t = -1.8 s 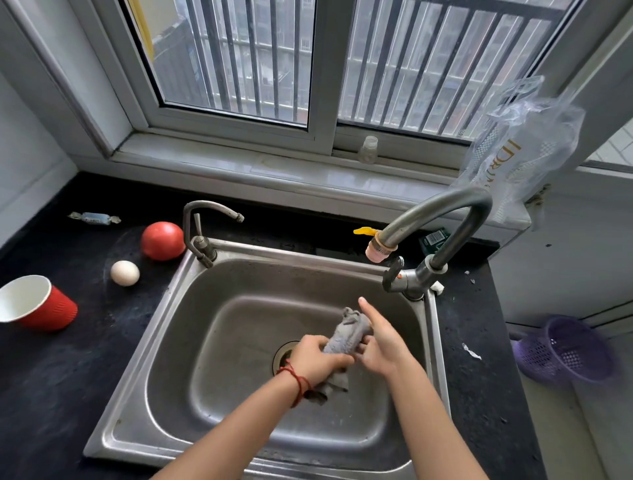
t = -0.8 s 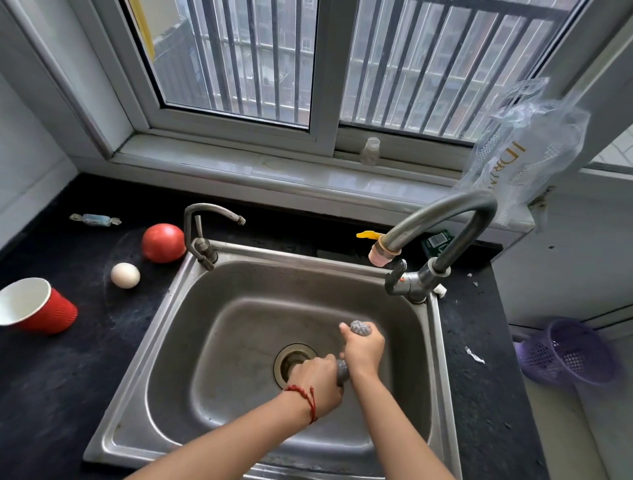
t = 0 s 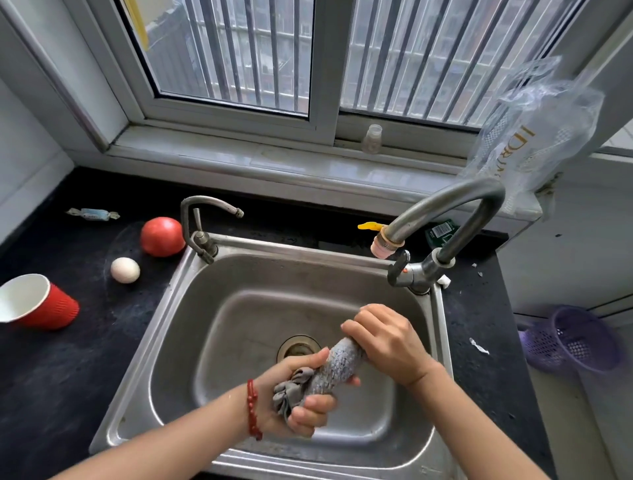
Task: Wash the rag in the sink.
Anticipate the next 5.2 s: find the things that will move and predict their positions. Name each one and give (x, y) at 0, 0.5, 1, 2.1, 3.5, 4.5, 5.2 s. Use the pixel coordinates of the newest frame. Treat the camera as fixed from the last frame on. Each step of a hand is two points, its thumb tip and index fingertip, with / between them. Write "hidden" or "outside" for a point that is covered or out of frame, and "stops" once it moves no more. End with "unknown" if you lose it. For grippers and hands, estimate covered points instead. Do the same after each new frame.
gray rag: (326, 374) (325, 354) (334, 361) (340, 358) (327, 353) (323, 363) (321, 355)
left hand: (336, 353)/(363, 381) (319, 361)/(319, 351) (325, 328)/(314, 339) (337, 325)/(332, 320) (329, 379)/(313, 374) (346, 355)/(326, 347) (317, 316)/(302, 312)
right hand: (348, 320)/(348, 321) (348, 353)/(343, 342) (320, 389)/(326, 382) (314, 393)/(326, 380) (331, 329)/(340, 341) (335, 340)/(344, 335) (326, 336)/(319, 337)

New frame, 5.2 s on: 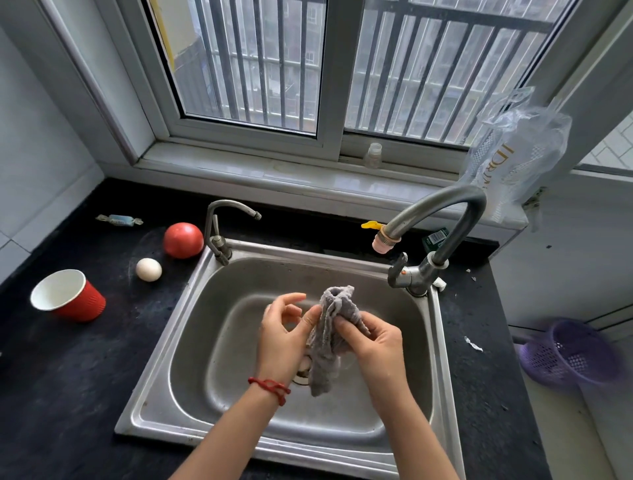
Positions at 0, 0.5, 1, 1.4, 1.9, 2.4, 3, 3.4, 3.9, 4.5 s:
gray rag: (329, 335) (315, 320) (284, 322) (318, 337) (352, 355) (371, 384) (330, 380) (319, 393) (318, 405) outside
left hand: (326, 302)/(313, 300) (293, 299)/(302, 299) (244, 275)/(268, 285) (290, 341)/(290, 314) (313, 382)/(308, 340) (288, 393)/(321, 367) (322, 350)/(325, 345) (295, 362)/(277, 326) (307, 407)/(297, 377) outside/(210, 479)
right hand: (333, 318)/(328, 318) (336, 311)/(328, 310) (333, 278)/(322, 282) (359, 294)/(331, 296) (391, 352)/(395, 352) (431, 348)/(432, 357) (370, 330)/(304, 359) (326, 362)/(355, 296) (328, 407)/(318, 378) outside/(238, 471)

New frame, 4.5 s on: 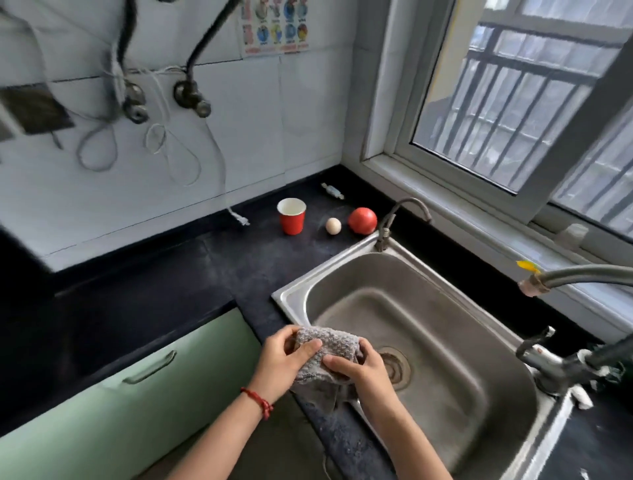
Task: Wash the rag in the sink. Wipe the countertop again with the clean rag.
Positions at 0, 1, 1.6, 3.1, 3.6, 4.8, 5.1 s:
gray rag: (324, 361) (89, 479) outside hidden hidden hidden hidden
left hand: (329, 341)/(316, 335) outside outside unknown
right hand: (321, 364)/(330, 345) outside/(93, 456) outside unknown

